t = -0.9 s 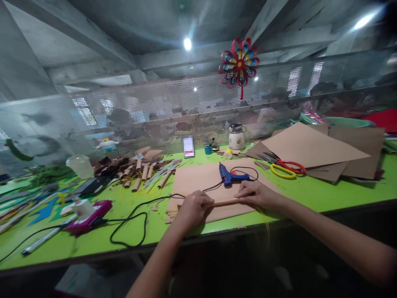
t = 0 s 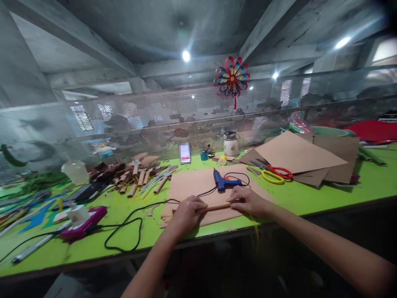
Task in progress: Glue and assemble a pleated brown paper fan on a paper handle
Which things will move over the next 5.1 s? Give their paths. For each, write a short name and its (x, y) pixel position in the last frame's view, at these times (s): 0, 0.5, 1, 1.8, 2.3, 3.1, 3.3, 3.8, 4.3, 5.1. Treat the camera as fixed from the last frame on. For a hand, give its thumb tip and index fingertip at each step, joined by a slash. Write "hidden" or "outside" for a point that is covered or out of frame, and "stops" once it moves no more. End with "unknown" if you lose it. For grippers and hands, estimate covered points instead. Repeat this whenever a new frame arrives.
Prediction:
folded brown paper fan with yellow string: (216, 206) (216, 206) (216, 205) (214, 175) (208, 176) (209, 186) (210, 187) (209, 188) (209, 190) (205, 188)
left hand: (207, 208)/(210, 208) (207, 208)/(210, 209) (206, 208)/(209, 207) (203, 183)/(207, 182) (207, 177)/(213, 171) (213, 185)/(215, 187) (213, 186)/(214, 187) (211, 181)/(213, 186) (212, 186)/(212, 187) (207, 186)/(208, 187)
right hand: (231, 206)/(228, 203) (230, 204)/(228, 204) (229, 204)/(231, 206) (225, 191)/(220, 192) (219, 196)/(211, 196) (217, 208)/(212, 217) (212, 209)/(210, 212) (211, 206)/(213, 215) (209, 207)/(212, 215) (230, 183)/(224, 180)

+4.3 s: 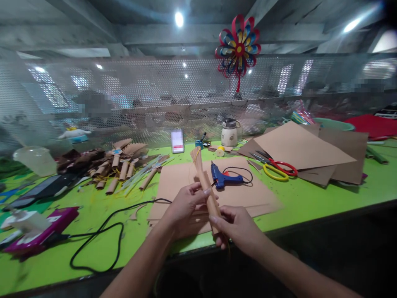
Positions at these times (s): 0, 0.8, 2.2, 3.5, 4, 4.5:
folded brown paper fan with yellow string: (208, 194) (203, 191) (199, 180) (197, 182) stops
blue hot glue gun: (220, 176) (220, 179) (227, 161) stops
left hand: (213, 190)/(212, 190) (206, 189)/(207, 189) (204, 175)/(206, 178) (203, 175)/(207, 175) stops
right hand: (209, 217)/(212, 223) (231, 182)/(224, 178) (229, 165)/(230, 175) (231, 167)/(236, 176) stops

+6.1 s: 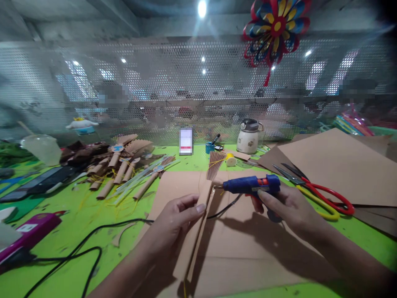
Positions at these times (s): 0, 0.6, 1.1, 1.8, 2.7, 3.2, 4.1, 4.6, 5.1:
blue hot glue gun: (254, 185) (255, 187) (251, 197) (250, 202) (252, 199) (253, 200) (250, 218) (251, 204) (253, 199)
left hand: (208, 209)/(217, 198) (208, 208)/(214, 197) (208, 208)/(214, 199) (208, 208)/(211, 203) (208, 209)/(213, 202) (207, 210)/(212, 203) (207, 207)/(209, 203) (209, 207)/(206, 202) (210, 210)/(213, 203)
right hand: (259, 193)/(262, 210) (260, 195)/(265, 214) (257, 206)/(262, 222) (256, 212)/(263, 227) (259, 210)/(264, 223) (259, 212)/(264, 223) (259, 232)/(258, 237) (259, 216)/(256, 220) (261, 211)/(260, 217)

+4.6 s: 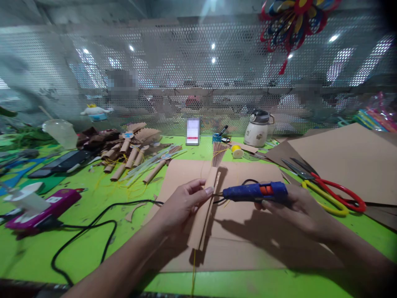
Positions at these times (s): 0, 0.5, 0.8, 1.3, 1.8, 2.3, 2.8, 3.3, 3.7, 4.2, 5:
blue hot glue gun: (257, 192) (259, 187) (257, 193) (261, 184) (259, 187) (255, 221) (260, 232) (259, 234) (256, 234) (255, 234) (256, 222)
left hand: (215, 192)/(212, 187) (216, 194)/(219, 189) (217, 193)/(220, 189) (215, 194)/(219, 189) (217, 196)/(221, 187) (217, 193)/(217, 191) (221, 194)/(223, 190) (220, 192)/(221, 192) (217, 192)/(220, 194) (219, 193)/(220, 193) (219, 193)/(221, 198)
right hand: (264, 203)/(261, 207) (266, 198)/(265, 204) (267, 205)/(267, 211) (268, 195)/(268, 203) (266, 198)/(266, 204) (266, 235)/(263, 238) (269, 249)/(266, 247) (269, 250)/(260, 244) (267, 251)/(257, 243) (265, 251)/(257, 243) (266, 240)/(262, 241)

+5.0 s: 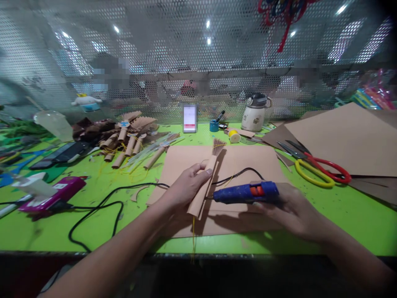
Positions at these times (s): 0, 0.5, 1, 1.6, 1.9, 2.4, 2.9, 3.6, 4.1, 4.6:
blue hot glue gun: (248, 193) (248, 194) (246, 206) (247, 207) (247, 207) (248, 202) (248, 197) (250, 190) (251, 188) (250, 181)
right hand: (257, 206)/(253, 208) (255, 207)/(253, 209) (255, 219)/(250, 218) (258, 218)/(248, 208) (257, 219)/(253, 216) (255, 216)/(250, 214) (256, 209)/(252, 212) (256, 203)/(258, 208) (257, 199)/(260, 206) (257, 195)/(259, 201)

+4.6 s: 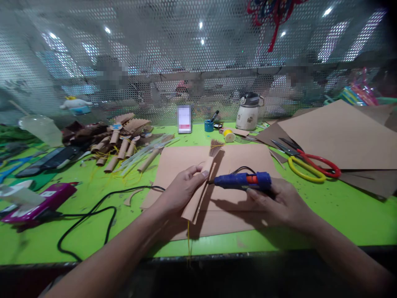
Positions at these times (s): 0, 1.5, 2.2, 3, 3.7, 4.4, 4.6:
folded brown paper fan with yellow string: (202, 181) (234, 200) (242, 204) (238, 207) (239, 211) (235, 213) (236, 213)
blue hot glue gun: (244, 180) (262, 153) stops
left hand: (212, 172)/(213, 179) (244, 218)/(239, 213) (249, 209)/(237, 210) (229, 209)/(231, 208) (232, 217)/(228, 219) (222, 218)/(221, 223) (220, 217)/(219, 226)
right hand: (251, 193)/(253, 200) (246, 203)/(242, 203) (251, 205)/(247, 204) (248, 205)/(253, 206) (251, 212)/(253, 215) stops

